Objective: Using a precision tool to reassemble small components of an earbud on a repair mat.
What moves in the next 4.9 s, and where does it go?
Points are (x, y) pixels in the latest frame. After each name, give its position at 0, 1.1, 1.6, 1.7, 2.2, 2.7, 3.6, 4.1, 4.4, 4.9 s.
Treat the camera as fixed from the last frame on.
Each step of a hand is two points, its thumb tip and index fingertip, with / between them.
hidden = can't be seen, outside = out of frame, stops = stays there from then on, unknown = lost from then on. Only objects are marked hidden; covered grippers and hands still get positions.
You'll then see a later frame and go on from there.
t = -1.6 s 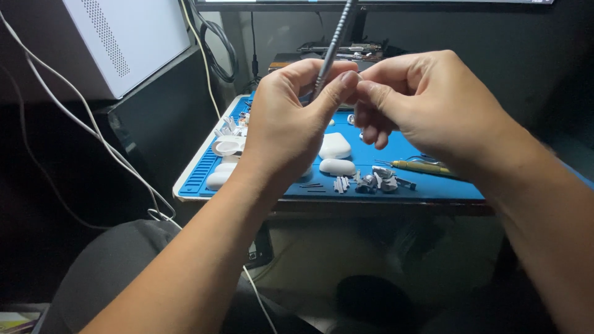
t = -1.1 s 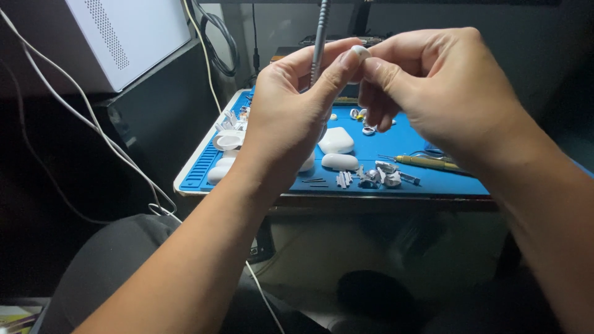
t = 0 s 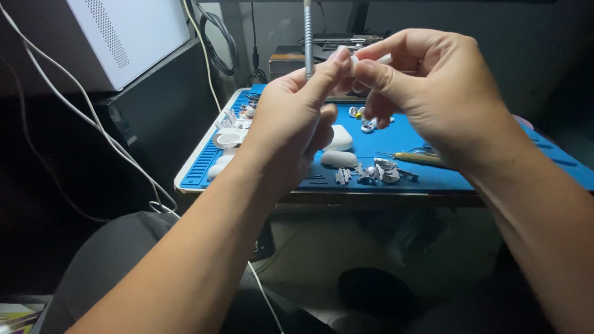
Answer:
metal precision knife: (309, 67) (273, 37) (275, 39) (275, 39) (276, 35) (261, 31) (295, 48) (256, 44) (269, 43) (272, 45)
white earbud with yellow insides: (362, 63) (389, 53) (383, 59) (384, 59) (385, 61) (378, 48) (372, 62) (392, 47) (378, 55) (383, 55)
left hand: (348, 53)/(354, 80) (329, 45)/(316, 25) (337, 50)/(321, 31) (338, 51)/(322, 30) (344, 48)/(326, 30) (325, 39)/(312, 26) (317, 38)/(353, 54) (329, 46)/(317, 31) (350, 48)/(334, 30) (358, 51)/(337, 31)
right hand: (352, 68)/(350, 65) (392, 51)/(380, 51) (387, 54)/(374, 56) (388, 54)/(375, 56) (389, 56)/(384, 56) (386, 41)/(375, 73) (381, 58)/(358, 62) (399, 44)/(379, 50) (380, 51)/(364, 55) (388, 46)/(366, 51)

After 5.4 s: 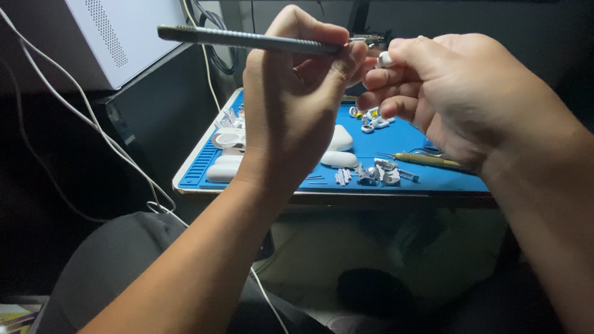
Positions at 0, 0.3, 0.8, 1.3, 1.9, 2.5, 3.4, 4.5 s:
metal precision knife: (277, 44) (278, 56) (282, 58) (280, 61) (283, 64) (270, 54) (240, 50) (326, 58)
white earbud with yellow insides: (387, 58) (387, 60) (388, 57) (390, 27) (393, 18) (391, 27) (392, 20) (360, 47)
left hand: (367, 52)/(345, 40) (356, 55)/(343, 45) (373, 54)/(349, 45) (377, 41)/(356, 29) (379, 38)/(360, 21) (364, 32)/(339, 8) (332, 21)/outside (361, 60)/(365, 81)
right hand: (389, 47)/(374, 65) (386, 46)/(369, 73) (393, 45)/(379, 57) (392, 26)/(368, 29) (392, 17)/(372, 19) (404, 21)/(386, 31) (405, 14)/(390, 30) (358, 40)/(343, 83)

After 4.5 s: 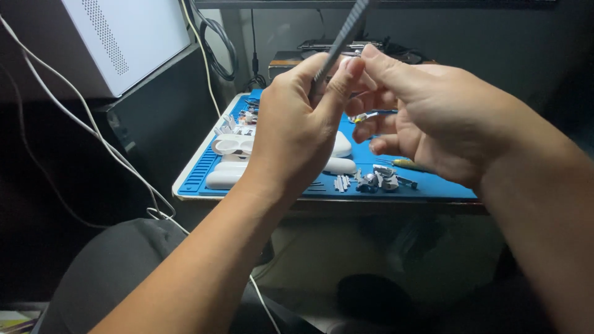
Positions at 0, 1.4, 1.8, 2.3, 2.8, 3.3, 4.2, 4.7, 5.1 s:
metal precision knife: (327, 67) (345, 87) (295, 77) (250, 67) (236, 67) (252, 69) (258, 48) (256, 47) (255, 44)
white earbud with yellow insides: (360, 56) (367, 69) (386, 58) (381, 59) (382, 56) (380, 59) (392, 45) (368, 66) (368, 65)
left hand: (361, 69)/(365, 89) (357, 84)/(375, 76) (319, 47)/(355, 64) (282, 41)/(332, 53) (285, 40)/(314, 67) (287, 35)/(311, 57) (318, 51)/(302, 35) (326, 49)/(306, 40) (327, 51)/(302, 39)
right hand: (358, 49)/(343, 90) (362, 70)/(353, 115) (380, 52)/(366, 95) (378, 52)/(367, 95) (378, 50)/(367, 94) (374, 54)/(364, 97) (387, 45)/(371, 83) (360, 69)/(357, 113) (358, 69)/(356, 113)

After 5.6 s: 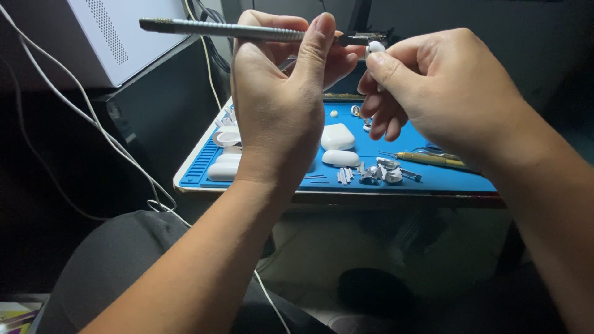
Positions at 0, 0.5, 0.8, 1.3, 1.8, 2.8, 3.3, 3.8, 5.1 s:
metal precision knife: (260, 32) (259, 32) (257, 30) (248, 27) (245, 21) (252, 21) (251, 20) (264, 18) (269, 31)
white earbud with yellow insides: (376, 50) (375, 49) (377, 43) (375, 39) (378, 30) (377, 39) (378, 37) (391, 50) (390, 51)
left hand: (332, 34)/(311, 25) (331, 30)/(310, 21) (332, 28)/(311, 19) (329, 26)/(305, 15) (328, 19)/(307, 8) (338, 26)/(320, 9) (331, 23)/(312, 10) (348, 33)/(323, 15) (343, 34)/(322, 27)
right hand: (365, 58)/(360, 100) (364, 60)/(357, 98) (369, 53)/(364, 96) (366, 50)/(361, 83) (368, 41)/(366, 68) (377, 53)/(379, 63) (385, 35)/(381, 83) (392, 53)/(368, 69) (398, 28)/(393, 64)

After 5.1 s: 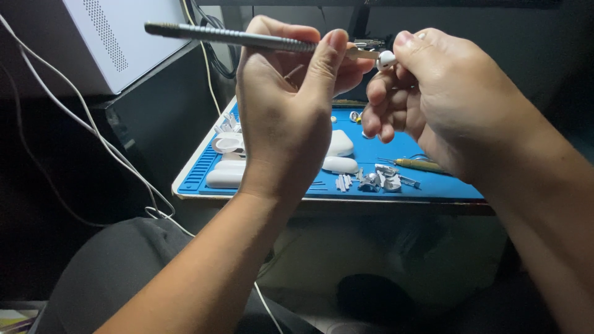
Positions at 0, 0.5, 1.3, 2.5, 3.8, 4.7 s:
metal precision knife: (267, 42) (268, 48) (268, 40) (324, 65) (263, 41) (278, 27)
white earbud with yellow insides: (388, 59) (388, 61) (387, 62) (365, 77) (373, 67) (385, 61)
left hand: (341, 45)/(321, 37) (341, 42)/(321, 46) (348, 45)/(322, 38) (342, 57)/(349, 105) (273, 29)/(302, 34) (312, 29)/(310, 12)
right hand: (396, 38)/(391, 73) (397, 40)/(393, 76) (397, 39)/(367, 71) (363, 71)/(354, 103) (379, 70)/(363, 88) (388, 62)/(381, 78)

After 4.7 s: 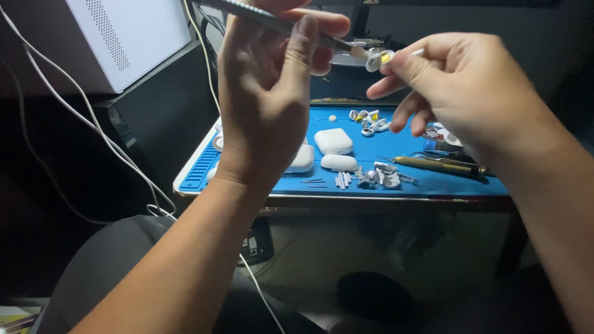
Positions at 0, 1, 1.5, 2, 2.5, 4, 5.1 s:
metal precision knife: (278, 24) (283, 27) (292, 27) (286, 40) (277, 33) (256, 43) (273, 52)
white earbud with yellow insides: (384, 58) (383, 62) (382, 66) (382, 81) (383, 67) (386, 144) (386, 144)
left hand: (312, 26)/(310, 9) (314, 27)/(311, 12) (330, 31)/(312, 8) (309, 41)/(308, 25) (309, 37)/(304, 18) (278, 41)/(278, 27) (296, 48)/(299, 40)
right hand: (388, 60)/(380, 76) (389, 61)/(382, 82) (387, 64)/(381, 79) (383, 79)/(377, 94) (389, 68)/(377, 87) (436, 90)/(439, 87) (439, 106)/(435, 100)

